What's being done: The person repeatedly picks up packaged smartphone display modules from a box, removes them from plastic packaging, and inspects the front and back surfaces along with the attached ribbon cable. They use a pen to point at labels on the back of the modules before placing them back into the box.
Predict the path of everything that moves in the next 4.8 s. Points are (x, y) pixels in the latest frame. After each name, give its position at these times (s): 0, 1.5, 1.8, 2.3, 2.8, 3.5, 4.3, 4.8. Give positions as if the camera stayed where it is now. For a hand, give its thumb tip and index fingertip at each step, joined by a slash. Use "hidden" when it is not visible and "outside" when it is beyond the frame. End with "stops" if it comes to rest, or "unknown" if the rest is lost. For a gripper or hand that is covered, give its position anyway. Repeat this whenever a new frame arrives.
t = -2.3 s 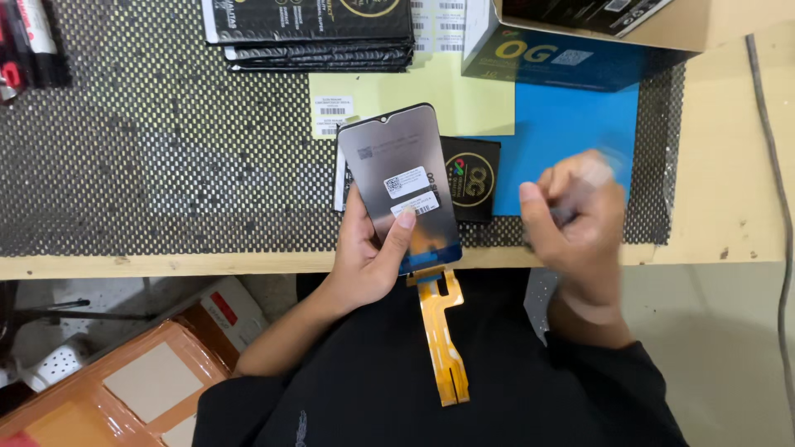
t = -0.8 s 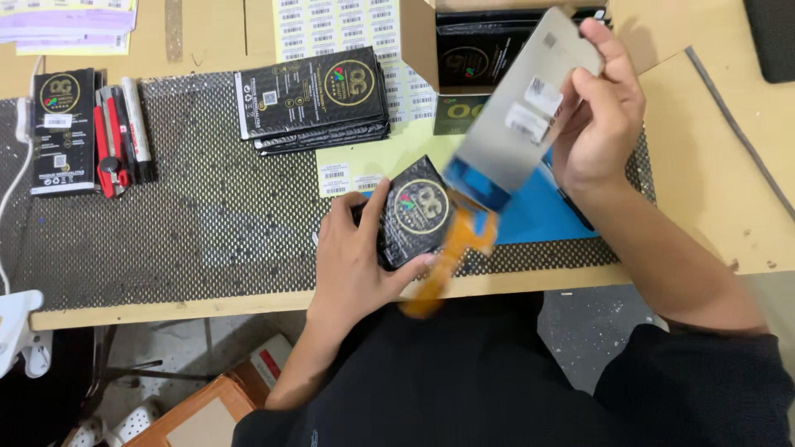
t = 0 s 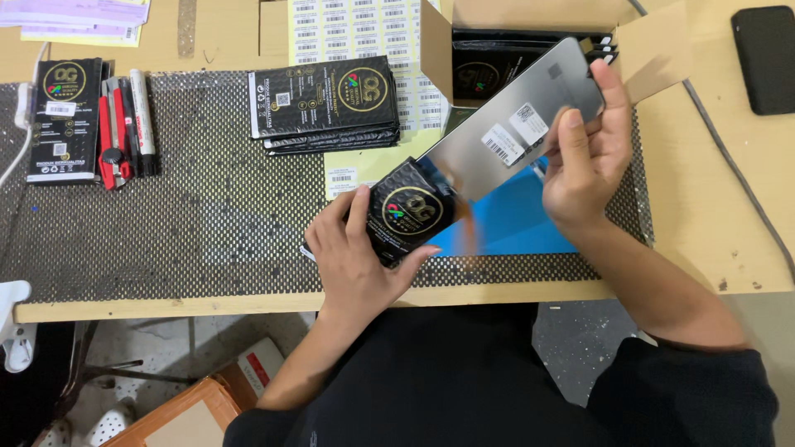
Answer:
black OG packaging sleeve: (390, 220) (324, 101) (320, 102) stops
black OG packaging sleeve: hidden (518, 59) (523, 69) (564, 27) (392, 175) (395, 198) (395, 188) (388, 177)
phone display module with orange ribbon cable: hidden hidden hidden hidden hidden hidden (544, 155) (448, 150)
left hand: (438, 249)/(363, 189) (367, 138)/(358, 76) (379, 162)/(375, 109) (385, 168)/(384, 122) (443, 244)/(366, 139) (428, 213)/(435, 171) (431, 239)/(440, 182) (396, 213)/(407, 194)
right hand: (575, 112)/(599, 66) (554, 86)/(557, 47) (544, 85)/(555, 64) (613, 47)/(623, 50) (422, 228)/(435, 220) (454, 202)/(456, 192) (608, 92)/(579, 105) (471, 209)/(459, 196)

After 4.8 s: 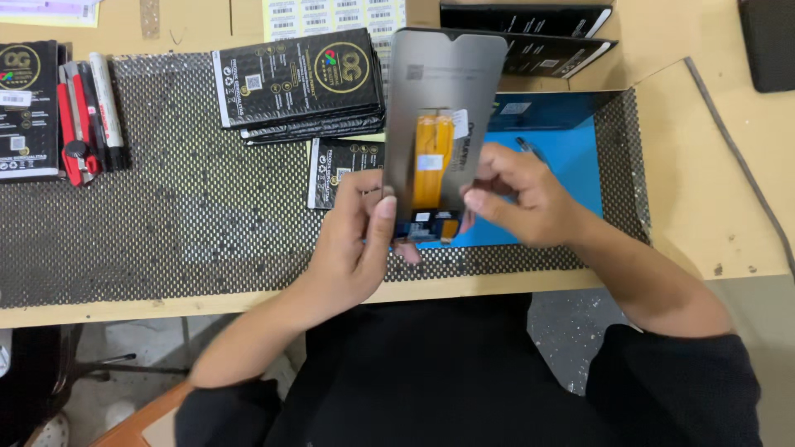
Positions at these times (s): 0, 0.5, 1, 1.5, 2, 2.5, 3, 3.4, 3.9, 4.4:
phone display module with orange ribbon cable: (440, 137) (471, 161) (450, 124) (457, 136) (455, 140) (456, 130) (545, 91) (543, 82) (519, 92) (515, 101)
left hand: (386, 207)/(397, 185) (433, 261)/(439, 233) (449, 250)/(461, 255) (423, 262)/(427, 296) (445, 264)/(457, 262) (450, 251)/(453, 238) (450, 253)/(459, 221) (464, 273)/(456, 249) (483, 350)/(494, 320) (482, 349)/(496, 325)
right hand: (465, 199)/(452, 185) (496, 213)/(488, 201) (489, 187)/(464, 148) (490, 200)/(467, 156) (488, 211)/(469, 158) (485, 201)/(468, 152) (576, 124)/(567, 115) (576, 103)/(567, 71) (556, 117)/(543, 86) (555, 120)/(545, 95)

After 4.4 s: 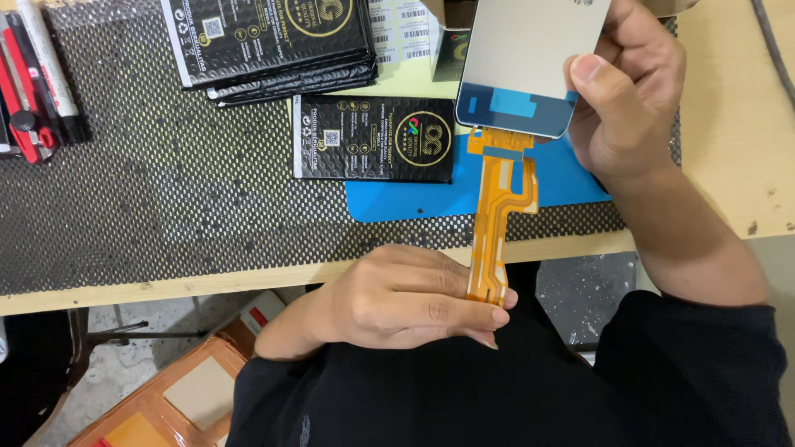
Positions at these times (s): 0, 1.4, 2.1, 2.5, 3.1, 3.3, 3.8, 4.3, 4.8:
phone display module with orange ribbon cable: (532, 35) (538, 37) (508, 53) (506, 53) (432, 141) (420, 204) (422, 164) (349, 156) (400, 110)
clear protective film with OG logo: hidden hidden hidden hidden hidden hidden hidden (349, 156) (400, 110)
left hand: (489, 343)/(505, 318) (481, 337)/(491, 310) (453, 306)/(459, 280) (451, 339)/(458, 311) (450, 257)/(462, 298) (469, 300)/(453, 263) (449, 223)/(449, 202) (253, 223)/(263, 194) (325, 191)/(335, 168)
right hand: (580, 59)/(568, 25) (587, 58)/(565, 17) (551, 96)/(529, 54) (546, 101)/(522, 53) (473, 194)/(429, 151) (465, 212)/(425, 215) (469, 164)/(412, 148) (455, 132)/(468, 68) (516, 80)/(522, 55)

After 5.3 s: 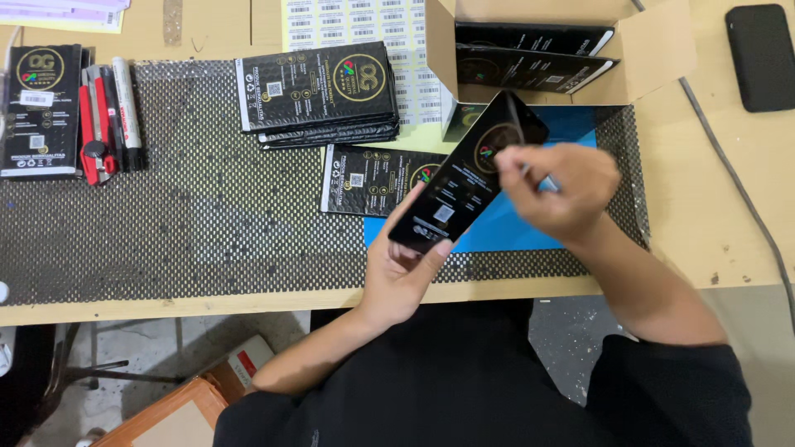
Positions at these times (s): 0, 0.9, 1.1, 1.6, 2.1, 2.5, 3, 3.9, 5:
phone display module with orange ribbon cable: (468, 174) (402, 132) (412, 139) (444, 166) (427, 165) (408, 158) (444, 181) (475, 225) (474, 196)
clear protective film with OG logo: (471, 174) (498, 221) (508, 237) (497, 262) (476, 263) (464, 264) (473, 188) (469, 211) (488, 199)
left hand: (449, 244)/(420, 185) (402, 240)/(375, 217) (413, 250)/(351, 192) (412, 268)/(361, 199) (405, 261)/(359, 196) (392, 254)/(331, 192) (427, 256)/(402, 187) (392, 210)/(424, 190) (399, 212)/(419, 204)
right hand: (505, 151)/(509, 153) (562, 167)/(591, 161) (586, 174)/(599, 163) (572, 204)/(573, 192) (562, 213)/(558, 207) (545, 224)/(538, 219) (573, 154)/(573, 160) (561, 165)/(561, 174) (568, 180)/(568, 184)

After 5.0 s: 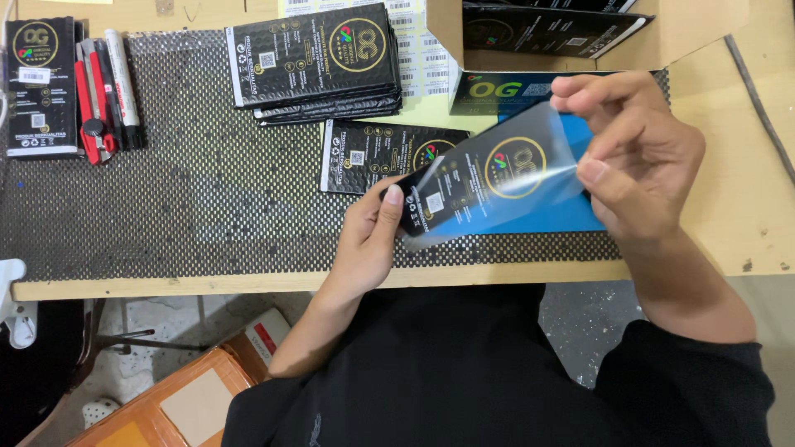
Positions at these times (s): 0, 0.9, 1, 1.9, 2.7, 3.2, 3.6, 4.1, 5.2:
phone display module with orange ribbon cable: (478, 174) (450, 140) (450, 140) (454, 138) (469, 138) (461, 194) (434, 220) (439, 225) (441, 233)
clear protective film with OG logo: (491, 178) (450, 140) (450, 140) (454, 138) (469, 138) (461, 194) (434, 220) (439, 225) (441, 233)
left hand: (396, 192)/(421, 182) (363, 188)/(395, 168) (365, 186)/(395, 165) (373, 193)/(401, 166) (380, 202)/(406, 174) (424, 225)/(425, 174) (428, 214)/(434, 210) (404, 211)/(423, 227) (411, 208)/(441, 225)
right hand: (581, 157)/(582, 161) (602, 84)/(587, 90) (585, 108)/(573, 126) (505, 163)/(476, 118) (506, 187)/(487, 148) (466, 206)/(456, 201) (446, 226)/(450, 235) (457, 228)/(451, 234) (475, 149)/(446, 189)

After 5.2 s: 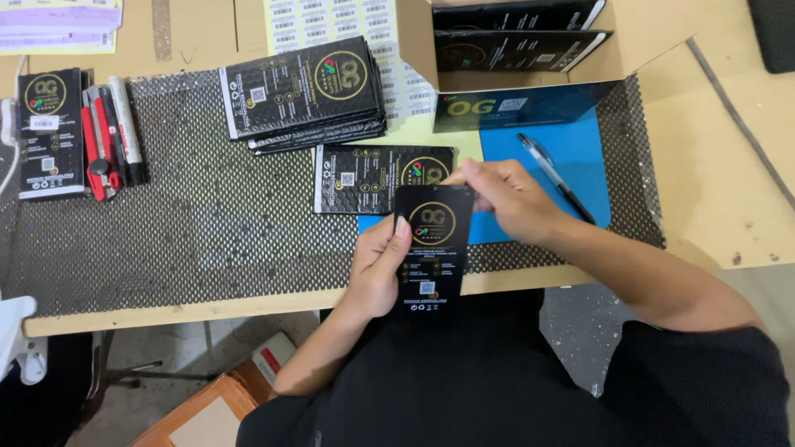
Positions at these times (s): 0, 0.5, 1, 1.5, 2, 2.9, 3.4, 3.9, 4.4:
phone display module with orange ribbon cable: (431, 246) (456, 203) (398, 185) (425, 184) (462, 148) (452, 147) (474, 129) (532, 100) (514, 107)
clear protective film with OG logo: (431, 246) (456, 203) hidden hidden hidden hidden hidden hidden hidden
left hand: (402, 224)/(432, 238) (481, 279)/(464, 216) (386, 239)/(383, 187) (437, 251)/(405, 180) (463, 265)/(463, 246) (445, 259)/(453, 255) (456, 257)/(455, 253) (471, 283)/(469, 230) (475, 324)/(482, 303)
right hand: (457, 164)/(433, 203) (499, 172)/(491, 150) (468, 197)/(454, 149) (467, 198)/(451, 171) (480, 205)/(470, 190) (465, 190)/(456, 170) (481, 185)/(477, 163) (547, 118)/(541, 101) (539, 109)/(542, 117)

